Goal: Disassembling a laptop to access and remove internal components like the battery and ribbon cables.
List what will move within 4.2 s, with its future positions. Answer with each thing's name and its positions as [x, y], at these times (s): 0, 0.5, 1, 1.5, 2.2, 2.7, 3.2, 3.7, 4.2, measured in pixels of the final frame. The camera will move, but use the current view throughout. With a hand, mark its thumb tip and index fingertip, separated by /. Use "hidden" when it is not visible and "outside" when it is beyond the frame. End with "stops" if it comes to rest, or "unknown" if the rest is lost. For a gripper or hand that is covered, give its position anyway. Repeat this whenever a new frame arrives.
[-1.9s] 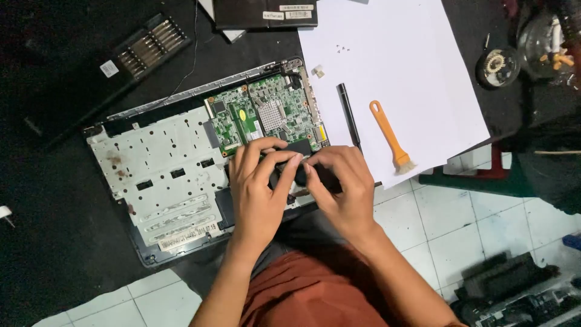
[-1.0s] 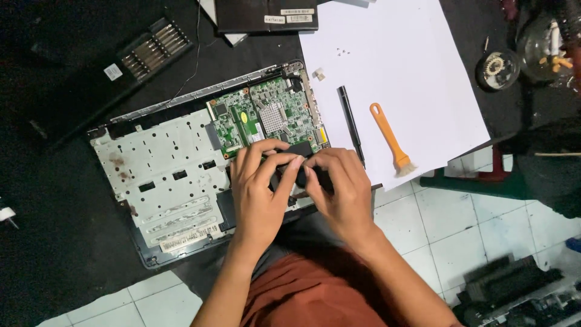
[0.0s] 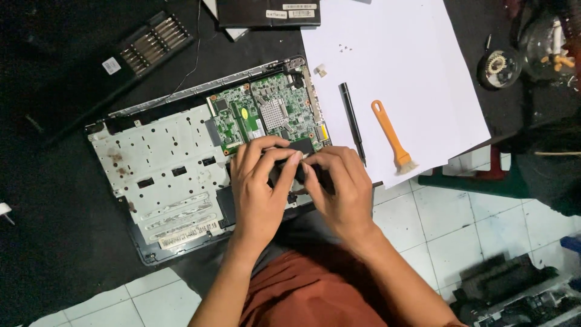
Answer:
left hand: [296, 155]/[297, 159] [297, 156]/[296, 160] [296, 155]/[296, 159] [297, 156]/[297, 159] [308, 164]/[305, 155] stops
right hand: [306, 163]/[307, 161] [306, 161]/[305, 159] [306, 162]/[304, 159] [309, 164]/[308, 160] [318, 157]/[326, 162] [322, 146]/[311, 133] [329, 145]/[315, 139] [330, 150]/[320, 145] [331, 146]/[317, 140]

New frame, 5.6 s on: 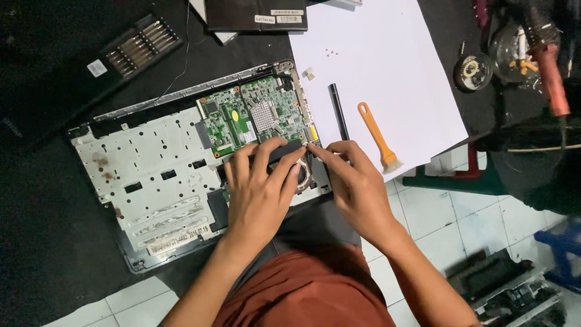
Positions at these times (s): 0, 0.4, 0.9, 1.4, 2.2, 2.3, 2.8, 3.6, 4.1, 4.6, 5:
black precision screwdriver: [340, 114] [340, 114] [340, 114] [340, 114] [340, 114] [340, 114] [340, 114] [340, 114] [340, 114] [340, 114] [384, 123]
left hand: [297, 167]/[301, 155] [294, 167]/[299, 157] [293, 167]/[297, 157] [293, 166]/[297, 156] [294, 167]/[293, 157] [295, 167]/[294, 157] [299, 163]/[292, 160] [300, 161]/[293, 158] [281, 161]/[286, 152] [329, 76]/[328, 76] [315, 47]/[311, 48]
right hand: [337, 169]/[311, 145] [334, 168]/[310, 147] [330, 170]/[308, 147] [327, 179]/[306, 149] [358, 209]/[345, 204] [349, 226]/[337, 216] [330, 213]/[323, 208] [325, 208]/[324, 205] [326, 208]/[322, 203] [367, 186]/[373, 176] [343, 133]/[353, 107]

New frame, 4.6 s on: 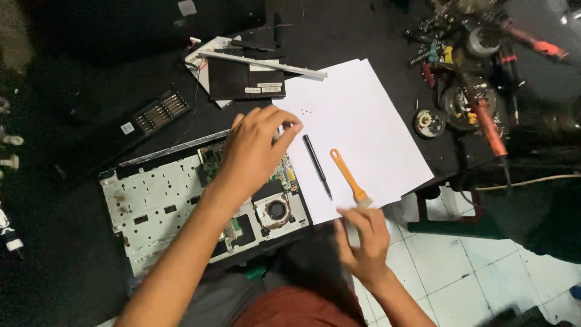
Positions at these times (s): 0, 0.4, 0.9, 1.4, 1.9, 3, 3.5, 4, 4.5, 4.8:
black precision screwdriver: [318, 166] [315, 161] [315, 165] [364, 232] [391, 233] [357, 277] [353, 219] [322, 214] [307, 222] [302, 229]
left hand: [297, 128]/[298, 129] [296, 107]/[294, 107] [292, 107]/[289, 110] [283, 103]/[289, 109] [272, 233]/[280, 236] [264, 257]/[276, 256] [254, 218]/[254, 200] [264, 215]/[257, 196] stops
right hand: [339, 219]/[342, 209] [316, 173]/[322, 152] [322, 185]/[318, 159] [367, 240]/[399, 191] [388, 240]/[451, 216] [314, 276]/[319, 248] [325, 220]/[369, 225] [307, 219]/[335, 205] [296, 228]/[309, 218] [289, 229]/[288, 231]

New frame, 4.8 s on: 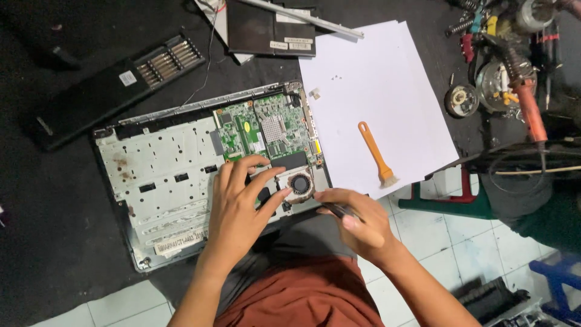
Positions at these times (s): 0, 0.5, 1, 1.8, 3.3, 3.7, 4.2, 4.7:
black precision screwdriver: [337, 209] [337, 201] [333, 207] [341, 205] [434, 180] [439, 238] [430, 249] [377, 198]
left hand: [287, 190]/[281, 173] [288, 189]/[280, 173] [288, 189]/[280, 173] [288, 194]/[283, 172] [305, 232]/[302, 193] [320, 238]/[315, 231] [315, 230]/[318, 222] [282, 201]/[281, 174]
right hand: [323, 208]/[336, 212] [321, 215]/[351, 201] [319, 206]/[335, 213] [328, 202]/[361, 211] [394, 190]/[527, 154] [391, 244]/[537, 239] [382, 257]/[493, 259] [348, 205]/[418, 199]

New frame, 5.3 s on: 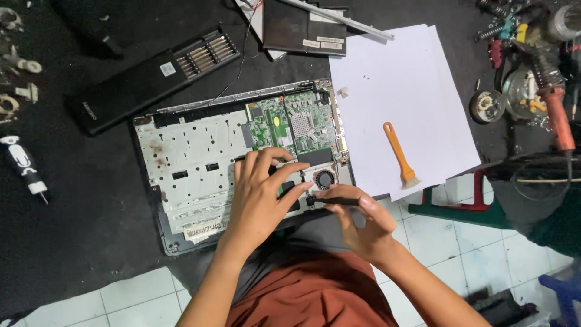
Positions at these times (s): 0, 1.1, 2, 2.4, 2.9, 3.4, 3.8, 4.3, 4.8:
black precision screwdriver: [339, 201] [334, 210] [324, 217] [328, 211] [375, 131] [362, 145] stops
L-shaped black laptop speaker with wire: outside outside outside outside outside outside outside outside [414, 64]
straight black laptop speaker with wire: outside outside outside outside outside outside outside outside [457, 12]
left hand: [309, 184]/[304, 170] [307, 187]/[304, 167] [307, 186]/[305, 168] [308, 186]/[306, 168] [304, 180]/[304, 168] [297, 174]/[299, 166] stops
right hand: [329, 204]/[362, 188] [322, 207]/[352, 217] [335, 216]/[330, 223] [331, 211]/[340, 219] [369, 145]/[388, 99] [324, 9]/outside [331, 9]/outside [334, 0]/outside [430, 81]/[397, 85]

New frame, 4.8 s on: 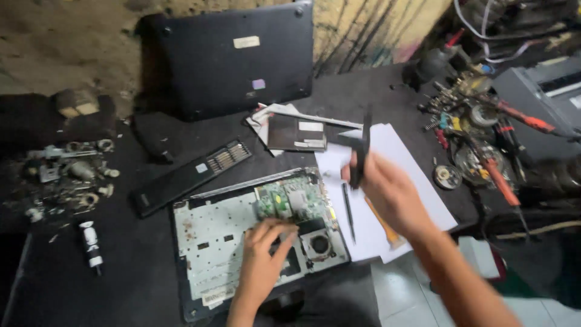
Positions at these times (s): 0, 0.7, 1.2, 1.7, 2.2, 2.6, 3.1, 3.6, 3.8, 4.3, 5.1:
L-shaped black laptop speaker with wire: [354, 154] [273, 301] [213, 303] [207, 302] [203, 307] outside outside outside outside [172, 318] [184, 314]
straight black laptop speaker with wire: [367, 127] outside [332, 250] hidden hidden hidden hidden hidden hidden hidden hidden
left hand: [295, 236]/[297, 229] [271, 280]/[282, 266] [199, 310]/[209, 307] outside/[180, 319] outside/[180, 325] outside outside [181, 322]/[199, 286] [176, 315]/[182, 287] [152, 292]/[154, 276] [180, 301]/[175, 274]
right hand: [367, 163]/[349, 167] [295, 285]/[282, 276] [331, 246]/[323, 248] [316, 295]/[324, 310] [383, 236]/[380, 247] [414, 229]/[407, 237] [382, 219]/[394, 239] outside outside [223, 304]/[229, 299] [227, 303]/[229, 300]

